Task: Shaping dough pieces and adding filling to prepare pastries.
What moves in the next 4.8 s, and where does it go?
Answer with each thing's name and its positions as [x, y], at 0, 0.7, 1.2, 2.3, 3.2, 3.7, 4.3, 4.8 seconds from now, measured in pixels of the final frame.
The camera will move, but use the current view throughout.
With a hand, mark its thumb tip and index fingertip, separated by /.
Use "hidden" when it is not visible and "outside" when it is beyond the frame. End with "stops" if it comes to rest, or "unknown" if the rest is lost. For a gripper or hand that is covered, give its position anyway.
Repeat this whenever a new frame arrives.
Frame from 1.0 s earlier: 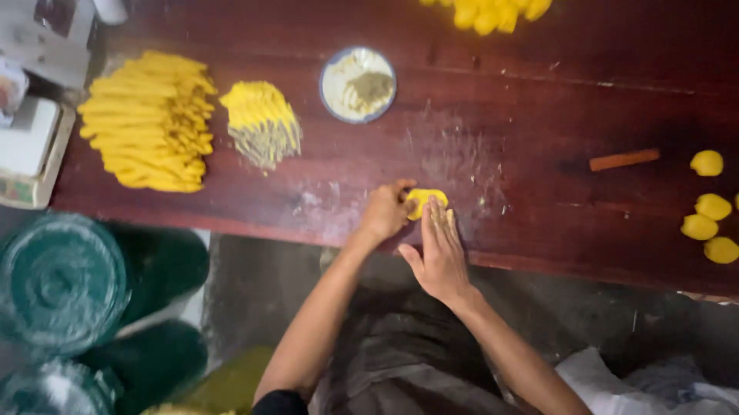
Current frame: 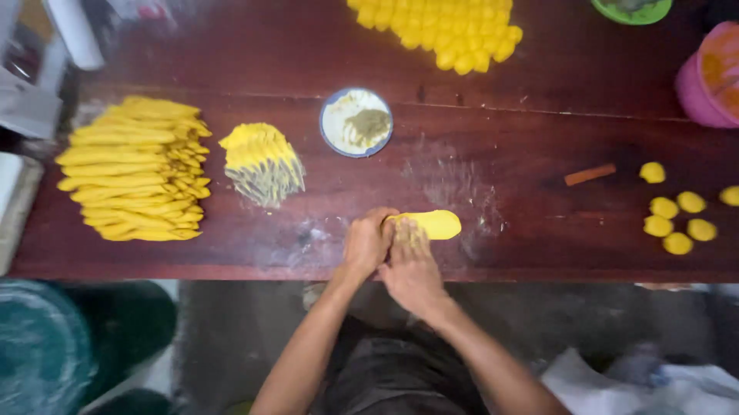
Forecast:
flattened yellow dough piece: [423, 226] [429, 210] [416, 224] [413, 210] stops
left hand: [389, 222]/[397, 214] [405, 210]/[407, 208] [376, 217]/[380, 215] [214, 263]/[212, 250] [264, 284]/[262, 274] [250, 242]/[257, 232] [365, 270]/[365, 257] [346, 232]/[351, 226]
right hand: [380, 259]/[396, 227] [391, 254]/[400, 220] [423, 251]/[440, 217] [379, 232]/[386, 199] [380, 161]/[378, 157] [408, 222]/[405, 213] [435, 241]/[433, 206] [424, 263]/[432, 224]

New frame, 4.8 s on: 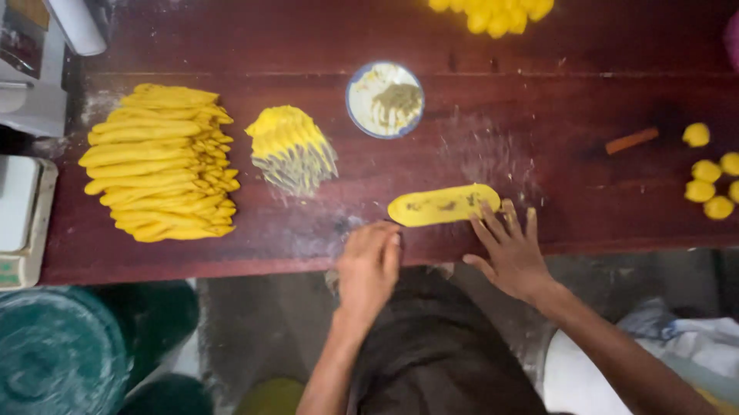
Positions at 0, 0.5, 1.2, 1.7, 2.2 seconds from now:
left hand: [399, 235]/[404, 229] [423, 211]/[424, 195] [404, 198]/[399, 198] [433, 222]/[434, 172] [436, 204]/[438, 167]
right hand: [466, 258]/[474, 217] [470, 247]/[479, 215] [479, 195]/[486, 188] [447, 219]/[461, 163] [463, 224]/[465, 175]

